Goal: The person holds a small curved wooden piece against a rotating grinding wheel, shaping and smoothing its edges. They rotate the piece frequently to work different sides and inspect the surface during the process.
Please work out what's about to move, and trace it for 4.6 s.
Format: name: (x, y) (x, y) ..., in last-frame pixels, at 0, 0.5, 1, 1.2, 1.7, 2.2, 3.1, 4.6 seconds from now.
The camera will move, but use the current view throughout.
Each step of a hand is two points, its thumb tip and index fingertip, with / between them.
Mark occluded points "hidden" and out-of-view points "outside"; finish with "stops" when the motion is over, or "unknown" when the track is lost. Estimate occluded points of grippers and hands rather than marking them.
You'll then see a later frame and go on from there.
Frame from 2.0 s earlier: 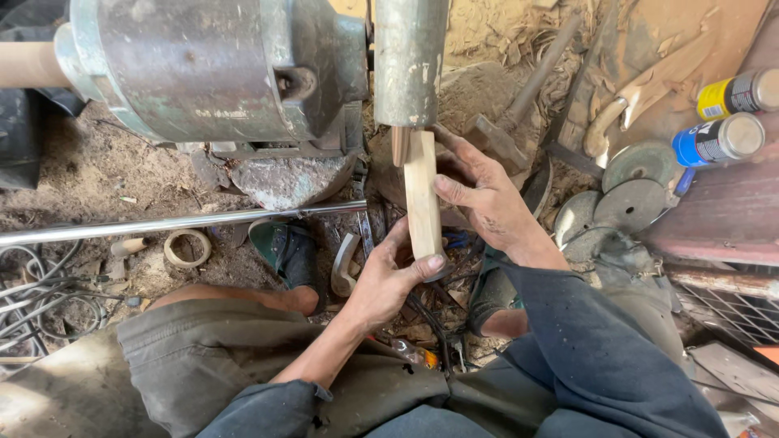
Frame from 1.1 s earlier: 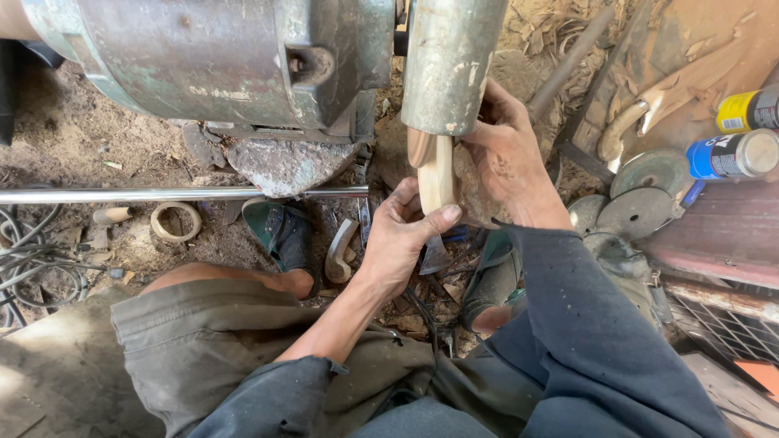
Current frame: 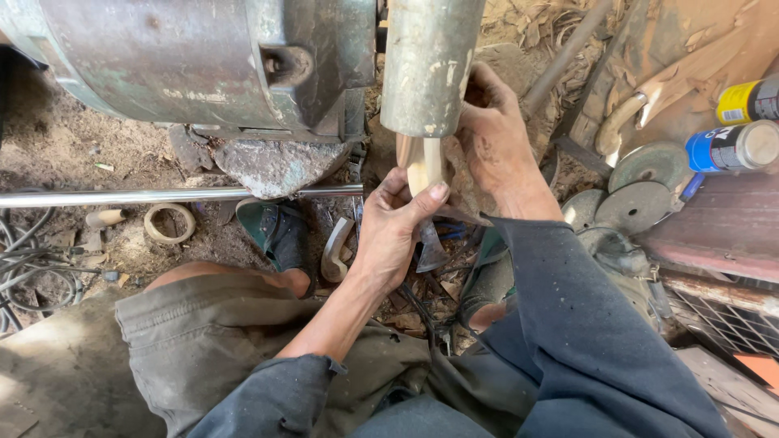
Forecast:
curved wooden handle piece: (427, 162) (437, 179) (433, 162) (435, 159) (434, 159) (433, 162) (439, 169) (472, 190)
left hand: (439, 188)/(431, 168) (467, 237)/(441, 190) (452, 196)/(437, 167) (452, 187)/(437, 160) (446, 179)/(433, 152) (441, 181)/(429, 156) (454, 206)/(446, 175) (421, 217)/(411, 172)
right hand: (446, 97)/(445, 60) (452, 123)/(446, 97) (438, 91)/(459, 49) (449, 77)/(452, 48) (466, 75)/(457, 56) (472, 79)/(453, 81) (455, 103)/(442, 92) (465, 153)/(445, 172)

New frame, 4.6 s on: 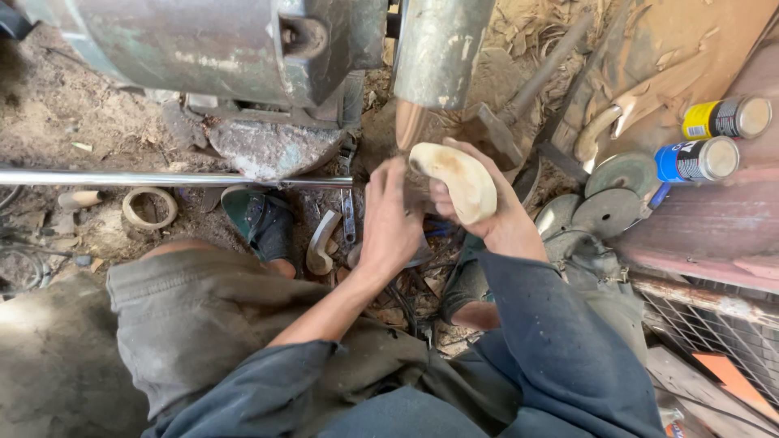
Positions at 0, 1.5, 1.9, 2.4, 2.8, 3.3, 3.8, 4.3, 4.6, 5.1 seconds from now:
curved wooden handle piece: (460, 178) (433, 162) (432, 170) (429, 175) (440, 186) (428, 162) (446, 164) (428, 169) (418, 164) (455, 162)
left hand: (409, 202)/(401, 157) (454, 182)/(436, 181) (455, 201)/(437, 187) (448, 225)/(439, 226) (447, 225)/(448, 236) (443, 208)/(432, 208) (481, 184)/(462, 176) (444, 205)/(432, 209) (424, 202)/(413, 196) (480, 203)/(469, 184)
right hand: (454, 141)/(434, 159) (449, 135)/(440, 118) (448, 135)/(445, 113) (444, 137)/(444, 117) (464, 150)/(451, 130) (452, 154)/(445, 130) (455, 131)/(443, 107) (446, 139)/(434, 116) (448, 139)/(439, 121) (463, 162)/(459, 133)

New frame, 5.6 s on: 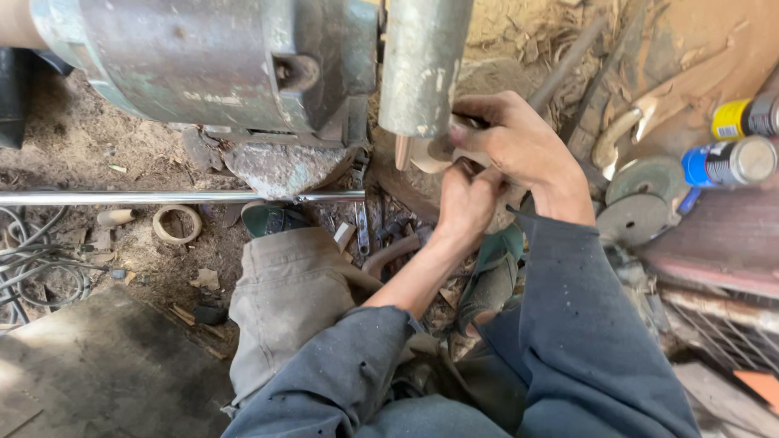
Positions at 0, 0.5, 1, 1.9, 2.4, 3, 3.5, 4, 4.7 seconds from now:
curved wooden handle piece: (448, 153) (461, 150) (473, 150) (387, 193) (375, 186) (370, 185) (364, 190) (370, 184) (360, 187)
left hand: (499, 167)/(501, 173) (510, 155)/(511, 152) (508, 167)/(507, 164) (352, 200)/(347, 187) (342, 187)/(336, 173) (335, 182)/(330, 168) (334, 185)/(328, 170) (346, 186)/(347, 174) (336, 180)/(340, 173)
right hand: (452, 138)/(443, 112) (459, 134)/(448, 118) (455, 122)/(447, 109) (429, 189)/(433, 154) (415, 182)/(417, 147) (410, 187)/(416, 152) (406, 197)/(410, 168) (416, 182)/(416, 155) (404, 196)/(404, 168)

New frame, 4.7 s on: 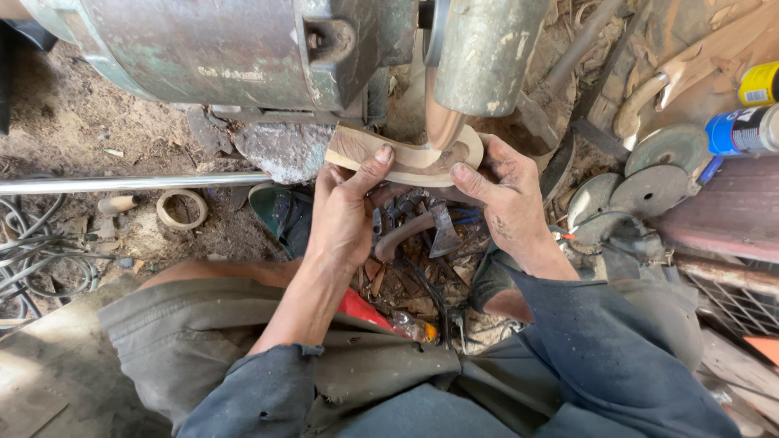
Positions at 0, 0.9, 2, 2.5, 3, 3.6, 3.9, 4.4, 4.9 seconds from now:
curved wooden handle piece: (408, 161) (415, 156) (420, 154) (417, 155) (430, 158) (428, 167) (415, 189) (400, 193) (432, 175)
left hand: (384, 154)/(382, 145) (387, 153)/(385, 144) (394, 161)/(392, 150) (391, 154)/(386, 146) (406, 166)/(404, 156) (402, 176)/(400, 166) (393, 192)/(380, 174) (374, 172)/(382, 149) (413, 193)/(408, 172)
right hand: (460, 169)/(454, 137) (466, 154)/(464, 120) (472, 153)/(473, 113) (468, 156)/(468, 118) (481, 149)/(477, 115) (477, 154)/(470, 123) (508, 158)/(468, 174) (463, 223)/(443, 214) (490, 168)/(481, 138)

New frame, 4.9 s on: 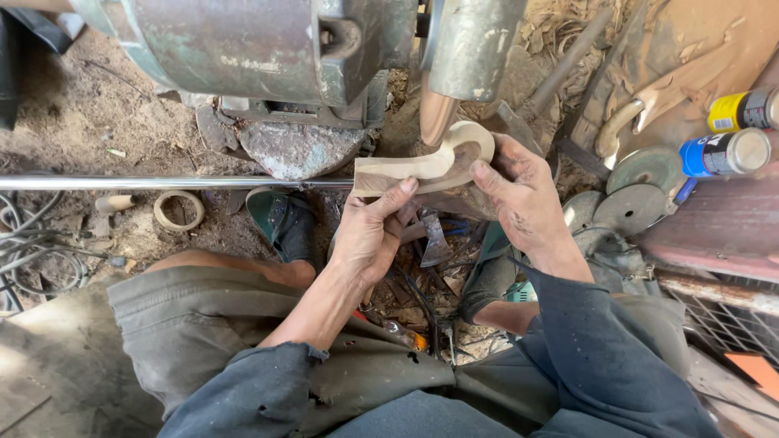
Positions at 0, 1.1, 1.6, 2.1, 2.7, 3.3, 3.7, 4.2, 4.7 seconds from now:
curved wooden handle piece: (426, 170) (418, 156) (413, 156) (408, 161) (418, 194) (473, 148) (453, 141) (443, 146) (439, 149)
left hand: (409, 185)/(404, 168) (398, 164)/(394, 153) (391, 160)/(387, 150) (393, 163)/(388, 150) (393, 184)/(396, 165) (452, 191)/(435, 165) (432, 163)/(431, 154) (423, 160)/(425, 150) (420, 168)/(423, 161)
right hand: (480, 164)/(473, 138) (473, 146)/(470, 118) (464, 152)/(461, 125) (462, 169)/(456, 145) (464, 187)/(426, 186) (483, 166)/(471, 134) (472, 138)/(465, 108) (464, 130)/(457, 102) (455, 143)/(449, 118)

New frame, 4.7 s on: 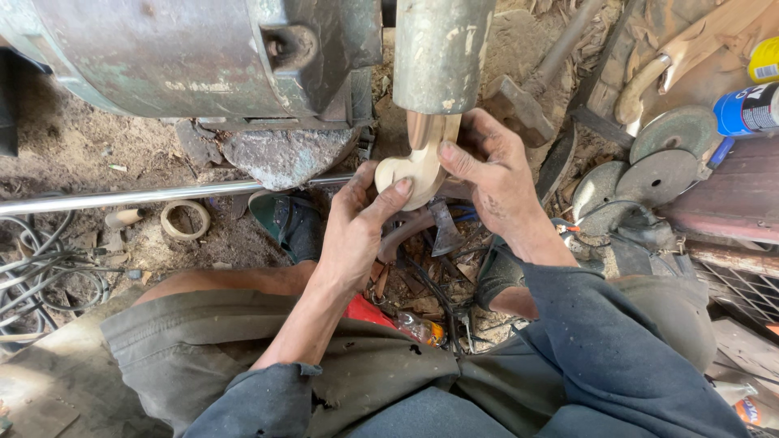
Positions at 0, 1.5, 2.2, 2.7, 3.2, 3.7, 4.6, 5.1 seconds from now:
curved wooden handle piece: (428, 156) (436, 189) (440, 164) (454, 173) (445, 174) (442, 158) (439, 165) (440, 153)
left hand: (407, 181)/(412, 169) (410, 227)/(413, 209) (447, 210)/(410, 159) (461, 244)/(431, 186) (465, 249)/(449, 199) (465, 213)/(450, 167) (465, 226)/(449, 184) (466, 200)/(453, 167)
right hand: (444, 149)/(438, 118) (456, 183)/(443, 152) (465, 135)/(448, 103) (484, 161)/(472, 125) (460, 162)/(457, 100) (452, 106)/(455, 56) (447, 132)/(449, 76) (449, 97)/(455, 43)

